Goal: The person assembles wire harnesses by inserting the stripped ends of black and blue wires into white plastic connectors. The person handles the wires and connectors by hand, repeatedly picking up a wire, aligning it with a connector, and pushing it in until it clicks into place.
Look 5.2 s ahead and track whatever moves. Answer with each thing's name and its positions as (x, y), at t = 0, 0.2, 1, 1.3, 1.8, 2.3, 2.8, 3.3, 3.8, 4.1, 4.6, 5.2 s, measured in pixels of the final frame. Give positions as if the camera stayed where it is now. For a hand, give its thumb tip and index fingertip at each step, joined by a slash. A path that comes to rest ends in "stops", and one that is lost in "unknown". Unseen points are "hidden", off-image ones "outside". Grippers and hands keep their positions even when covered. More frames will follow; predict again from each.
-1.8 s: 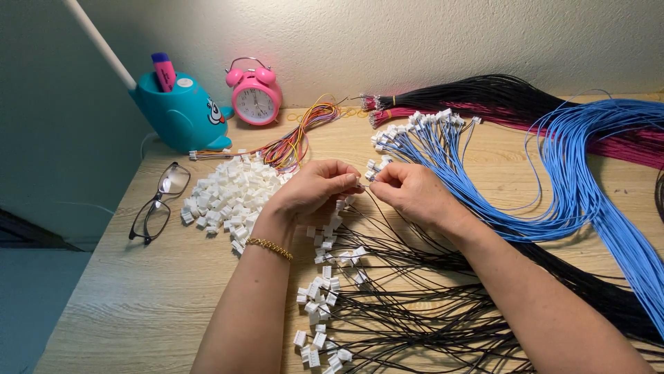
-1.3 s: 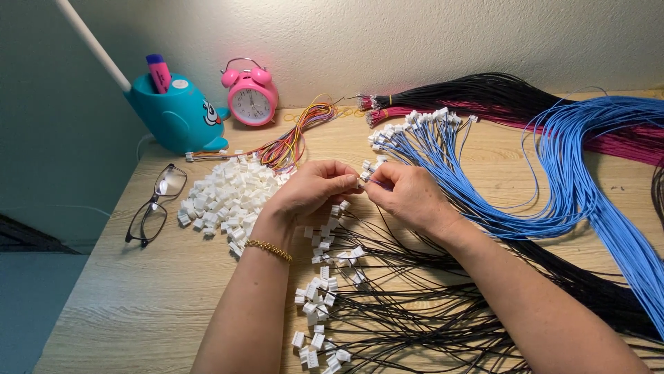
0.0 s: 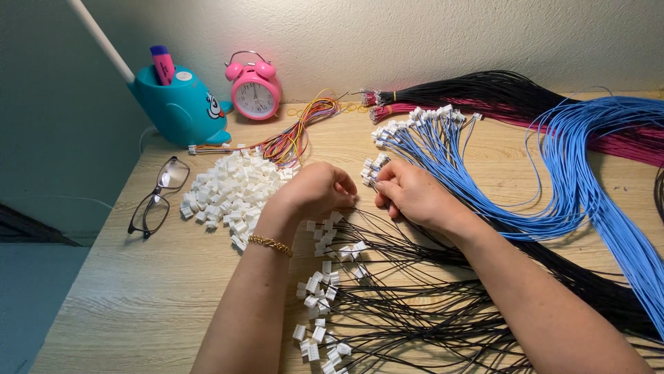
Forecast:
white connector on black wire: hidden hidden (343, 193) (348, 186) (358, 184) (362, 185) (365, 185) (366, 186) (364, 194) (376, 187) stops
single blue wire: hidden (367, 194) (370, 188) (374, 181) (371, 184) (371, 184) (372, 184) (371, 186) (371, 197) hidden hidden hidden
left hand: (354, 209)/(357, 198) (350, 211)/(347, 203) (348, 197)/(351, 189) (354, 192)/(354, 185) (358, 191)/(363, 185) (364, 188)/(367, 182) (362, 187)/(365, 179) (366, 188)/(369, 180) (367, 185)/(368, 176) (361, 180)/(361, 167) (360, 171)/(361, 172) (354, 184)/(361, 172)
right hand: (379, 186)/(374, 185) (373, 202)/(372, 201) (373, 194)/(370, 192) (377, 182)/(374, 181) (376, 185)/(374, 184) (376, 185)/(379, 184) (377, 183)/(382, 184) (374, 186)/(378, 186) (367, 189)/(358, 188) (365, 224)/(370, 217) (367, 227)/(379, 229) (385, 200)/(391, 205)

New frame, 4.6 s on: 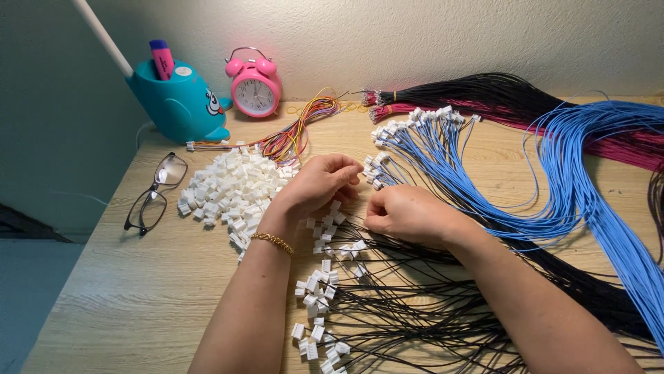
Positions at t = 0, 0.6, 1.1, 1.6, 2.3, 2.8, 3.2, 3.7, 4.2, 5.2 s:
white connector on black wire: hidden (353, 178) (351, 179) (351, 179) (344, 178) (352, 180) (347, 176) hidden hidden (363, 160)
small bunch of blue wires: hidden hidden hidden outside outside outside (430, 155) (378, 183) (355, 173) (387, 149)
left hand: (359, 169)/(361, 171) (353, 182)/(360, 171) (350, 183)/(357, 173) (354, 182)/(356, 173) (345, 179)/(348, 172) (354, 181)/(358, 173) (349, 178)/(355, 169) (349, 144)/(361, 157) (345, 139)/(363, 150) (360, 157)/(362, 157)
right hand: (366, 225)/(378, 228) (384, 199)/(390, 204) outside/(652, 312) outside outside outside (448, 169)/(436, 167) (403, 186)/(406, 199) (367, 176)/(368, 185) (379, 158)/(377, 157)

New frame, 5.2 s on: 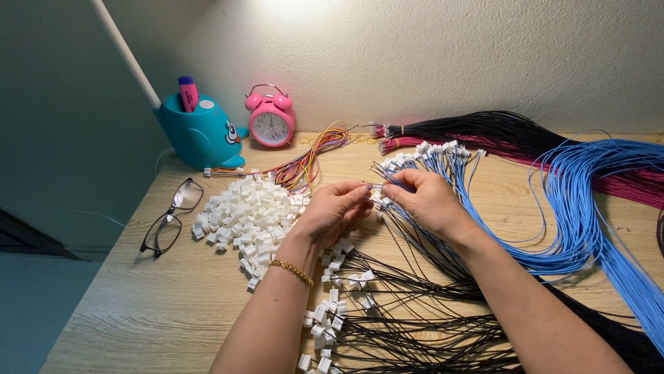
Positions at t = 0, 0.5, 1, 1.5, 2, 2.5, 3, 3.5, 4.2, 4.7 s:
small bunch of blue wires: (394, 181) (392, 182) (396, 186) (394, 185) (392, 185) (387, 189) (384, 178) (380, 183) (375, 204) (391, 197)
left hand: (368, 187)/(369, 187) (368, 191)/(371, 185) (364, 195)/(368, 184) (363, 196)/(367, 184) (366, 194)/(367, 183) (366, 196)/(368, 185) (368, 196)/(367, 184) (372, 183)/(371, 185) (355, 249)/(354, 233) (358, 264)/(353, 250)
right hand: (386, 189)/(384, 188) (384, 191)/(386, 190) (385, 192)/(392, 198) (385, 194)/(390, 198) (385, 193)/(390, 196) (379, 196)/(385, 199) (384, 184)/(384, 187) (381, 193)/(377, 194) (373, 216)/(379, 224) (387, 206)/(391, 215)

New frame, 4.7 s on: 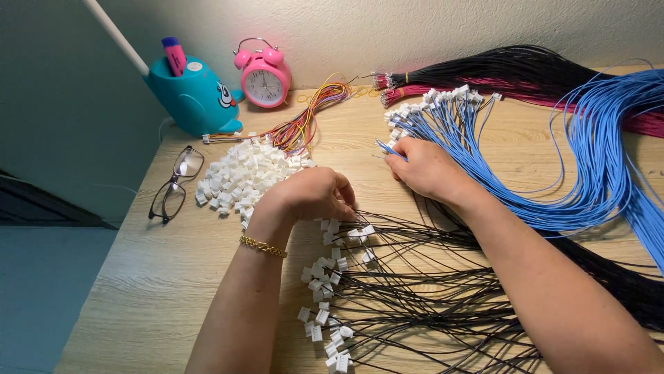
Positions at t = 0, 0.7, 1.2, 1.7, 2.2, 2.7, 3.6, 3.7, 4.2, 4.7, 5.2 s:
small bunch of black wires with connectors: (379, 225) (388, 222) (384, 223) (396, 228) (388, 224) stops
large bunch of black wires with connectors: (420, 296) (420, 296) (420, 296) (422, 311) (422, 309) (422, 308) (418, 306) (417, 306) (416, 306) (417, 308) (423, 311)
left hand: (355, 221)/(352, 207) (345, 217)/(349, 211) (352, 255)/(353, 249) (366, 245)/(356, 245) (341, 275)/(340, 263) (350, 260)/(361, 264) (330, 266)/(361, 233) (330, 260)/(358, 227) (324, 261)/(347, 238) (339, 235)/(358, 234) (391, 323)/(378, 280)
right hand: (387, 160)/(392, 170) (391, 155)/(398, 158) stops

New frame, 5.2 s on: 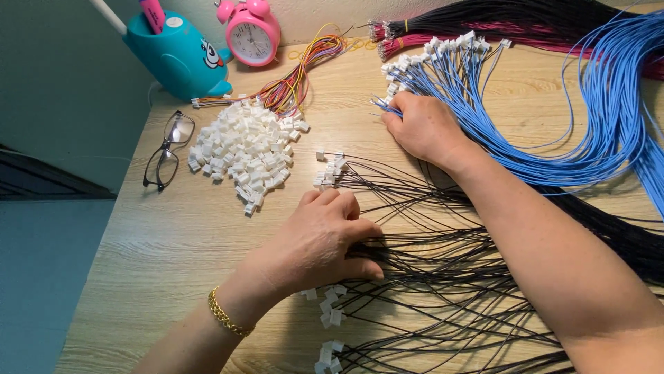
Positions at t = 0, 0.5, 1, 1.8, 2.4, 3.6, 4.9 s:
white connector on black wire: (321, 156) (321, 156) (321, 156) (321, 156) (321, 156) (321, 156) (326, 110)
small bunch of blue wires: (388, 108) (389, 108) (388, 109) (388, 108) (389, 109) (362, 140) (373, 138)
small bunch of black wires with connectors: (384, 182) (384, 182) (384, 182) (384, 182) (384, 182) (388, 181) (392, 161)
large bunch of black wires with connectors: (415, 265) (419, 274) (413, 288) (407, 294) (394, 276) stops
left hand: (383, 277)/(372, 237) (374, 271)/(350, 279) (356, 340)/(347, 315) (325, 324)/(315, 323) (373, 221)/(355, 200) (362, 197)/(351, 201) (355, 165)/(352, 164)
right hand: (386, 113)/(395, 115) (384, 114)/(395, 116) (383, 115)/(394, 116) (383, 114)/(396, 116) (384, 114)/(393, 115) (342, 172)/(364, 148) (380, 161)/(381, 168)

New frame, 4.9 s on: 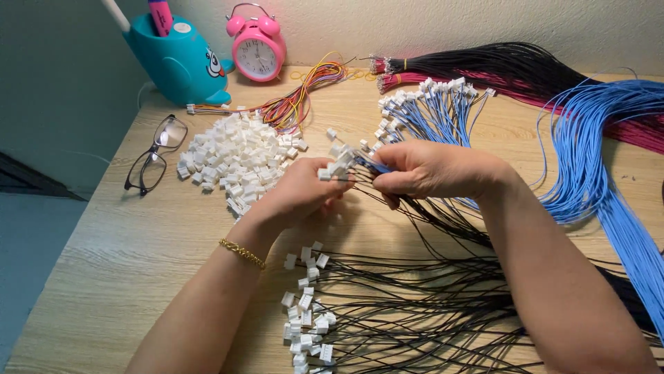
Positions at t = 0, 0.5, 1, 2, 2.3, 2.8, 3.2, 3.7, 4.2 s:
white connector on black wire: (332, 134) (327, 143) hidden hidden (338, 146) (336, 144) (345, 138) (356, 134) (357, 137)
small bunch of blue wires: (376, 166) (371, 169) (359, 174) (380, 145) (382, 135) (371, 141) (379, 129) (388, 126) (388, 126)
small bunch of black wires with connectors: (389, 189) (385, 191) (370, 205) (371, 210) stops
left hand: (351, 189)/(348, 188) (341, 182)/(345, 180) (320, 159)/(341, 177) (324, 169)/(325, 166) (341, 151)/(341, 143) (340, 146)/(342, 140) (350, 139)/(351, 134) (357, 138)/(361, 124) (357, 140)/(360, 127)
right hand: (380, 188)/(381, 195) (373, 186)/(369, 195) (365, 183)/(365, 196) (377, 155)/(377, 167) (380, 146)/(376, 149) (369, 152)/(369, 154) (376, 143)/(380, 146) (371, 139)/(377, 135) (373, 145)/(378, 149)

